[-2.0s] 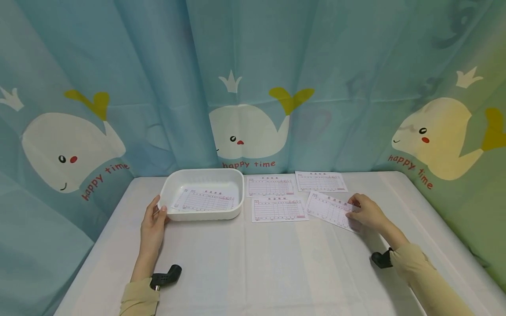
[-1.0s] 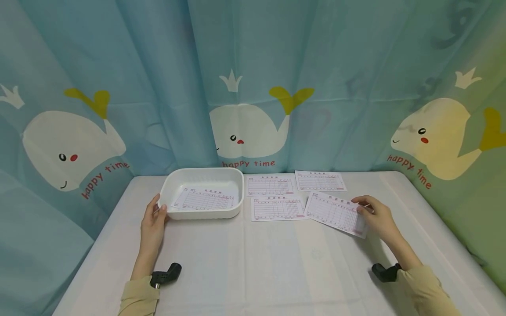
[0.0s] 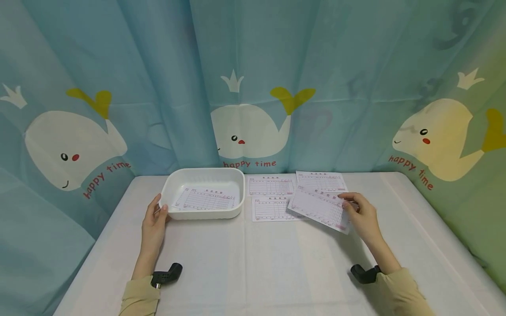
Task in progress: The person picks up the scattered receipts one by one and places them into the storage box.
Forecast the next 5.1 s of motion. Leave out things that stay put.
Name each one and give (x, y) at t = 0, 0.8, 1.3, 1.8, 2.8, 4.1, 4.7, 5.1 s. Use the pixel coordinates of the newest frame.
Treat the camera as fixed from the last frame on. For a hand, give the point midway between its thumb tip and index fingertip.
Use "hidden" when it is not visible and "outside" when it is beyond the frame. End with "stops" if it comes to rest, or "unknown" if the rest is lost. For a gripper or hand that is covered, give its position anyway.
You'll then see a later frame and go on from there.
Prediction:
pink printed receipt: (319, 209) (285, 201) (273, 195) (268, 187) (223, 188) (203, 195) (209, 200) (209, 200)
right hand: (343, 200) (307, 191) (290, 181) (285, 173) (240, 171) (220, 177) (234, 175) (246, 179)

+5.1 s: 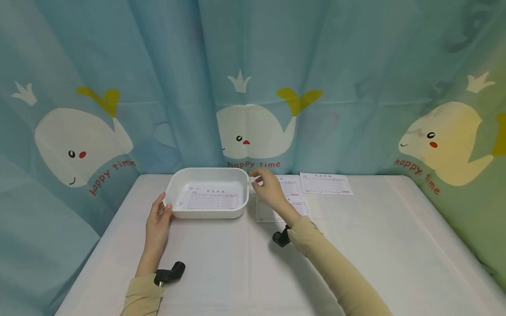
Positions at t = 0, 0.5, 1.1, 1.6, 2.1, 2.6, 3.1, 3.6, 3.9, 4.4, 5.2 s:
right hand: (250, 179) (270, 185) (291, 194) (301, 198) (300, 200) (301, 202) (302, 207) (304, 206) (306, 204) (308, 199) (308, 190)

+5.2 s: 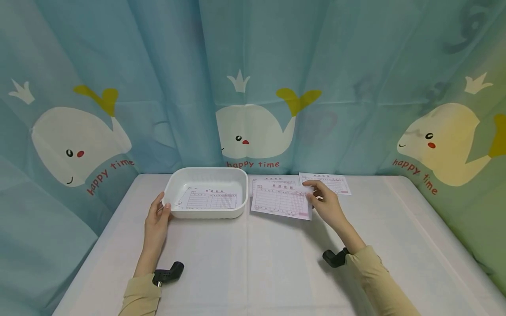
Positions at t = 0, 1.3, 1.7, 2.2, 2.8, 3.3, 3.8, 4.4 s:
pink printed receipt: (281, 201) (262, 185) (240, 183) (214, 186) (208, 192) (208, 194) (208, 197) (210, 201)
right hand: (307, 190) (287, 173) (265, 171) (236, 173) (227, 177) (224, 182) (228, 183) (238, 180)

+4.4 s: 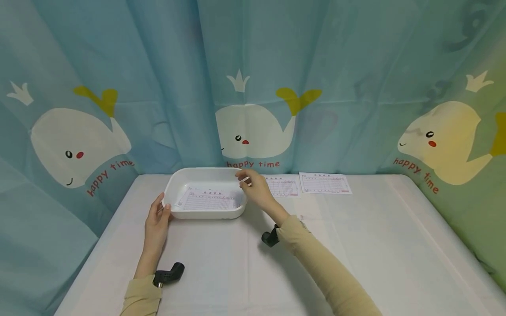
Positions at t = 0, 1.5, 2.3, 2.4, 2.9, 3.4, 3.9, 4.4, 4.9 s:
right hand: (238, 180) (310, 183) (336, 184) (337, 184) (337, 183) stops

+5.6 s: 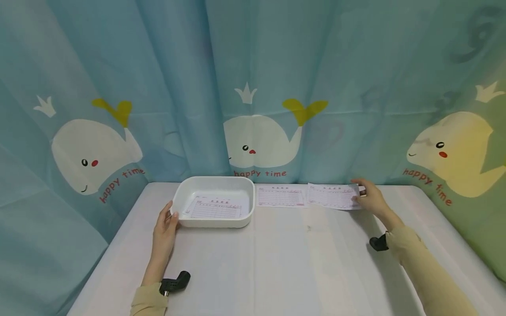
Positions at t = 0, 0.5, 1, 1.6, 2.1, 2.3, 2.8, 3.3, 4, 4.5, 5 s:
pink printed receipt: (334, 197) (336, 197) (337, 197) (340, 195) (333, 191) (328, 190) (307, 191) (279, 189) (229, 187) (220, 198) (215, 202)
right hand: (354, 190) (356, 190) (360, 191) (360, 190) (352, 188) (347, 187) (327, 187) (296, 184) (247, 179) (234, 186) (234, 188)

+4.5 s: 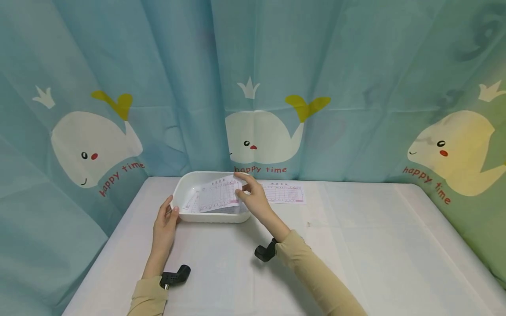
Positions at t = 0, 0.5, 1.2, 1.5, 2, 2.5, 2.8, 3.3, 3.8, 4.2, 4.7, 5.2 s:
pink printed receipt: (221, 194) (216, 198) (216, 198) (218, 199) (218, 205) stops
right hand: (235, 182) (235, 184) (237, 184) (242, 185) (257, 185) (274, 186) (283, 187) (292, 186) (296, 186) stops

